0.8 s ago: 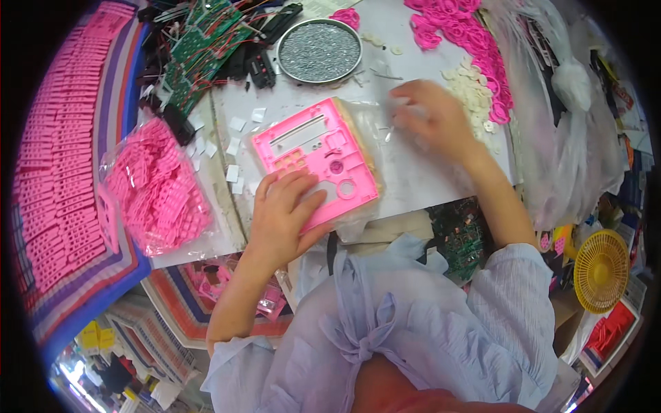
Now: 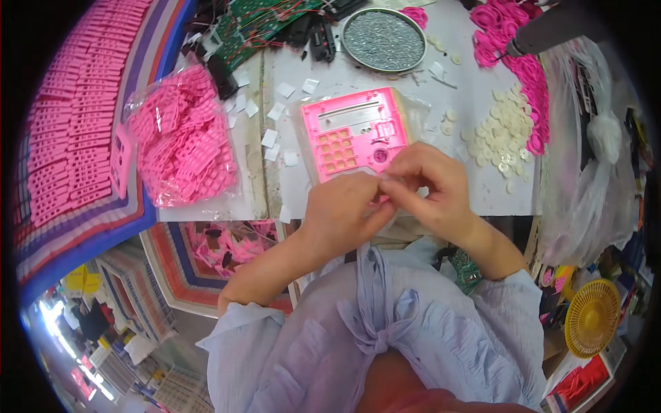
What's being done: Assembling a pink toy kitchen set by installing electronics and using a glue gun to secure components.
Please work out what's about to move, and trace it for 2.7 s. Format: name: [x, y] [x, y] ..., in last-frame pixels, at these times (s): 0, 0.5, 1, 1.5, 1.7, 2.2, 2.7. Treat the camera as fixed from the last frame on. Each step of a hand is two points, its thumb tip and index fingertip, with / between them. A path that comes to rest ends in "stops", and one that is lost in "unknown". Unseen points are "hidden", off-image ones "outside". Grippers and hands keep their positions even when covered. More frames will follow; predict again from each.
small white plastic disc: hidden [383, 207] [381, 186] [379, 164] [378, 156] [378, 156] hidden
black electric screwdriver: [553, 28] [553, 28] [553, 28] [553, 28] [553, 28] [456, 21] [517, 128]
left hand: [392, 205]/[382, 194] [390, 222]/[382, 207] [369, 197]/[368, 166] [368, 197]/[367, 167] [363, 157]/[360, 134] [389, 48]/[375, 48] [389, 158]/[388, 150]
right hand: [393, 181]/[390, 169] [396, 201]/[390, 189] [387, 153]/[390, 147] [386, 151]/[388, 141] [408, 133]/[419, 122] outside [491, 134]/[482, 78]

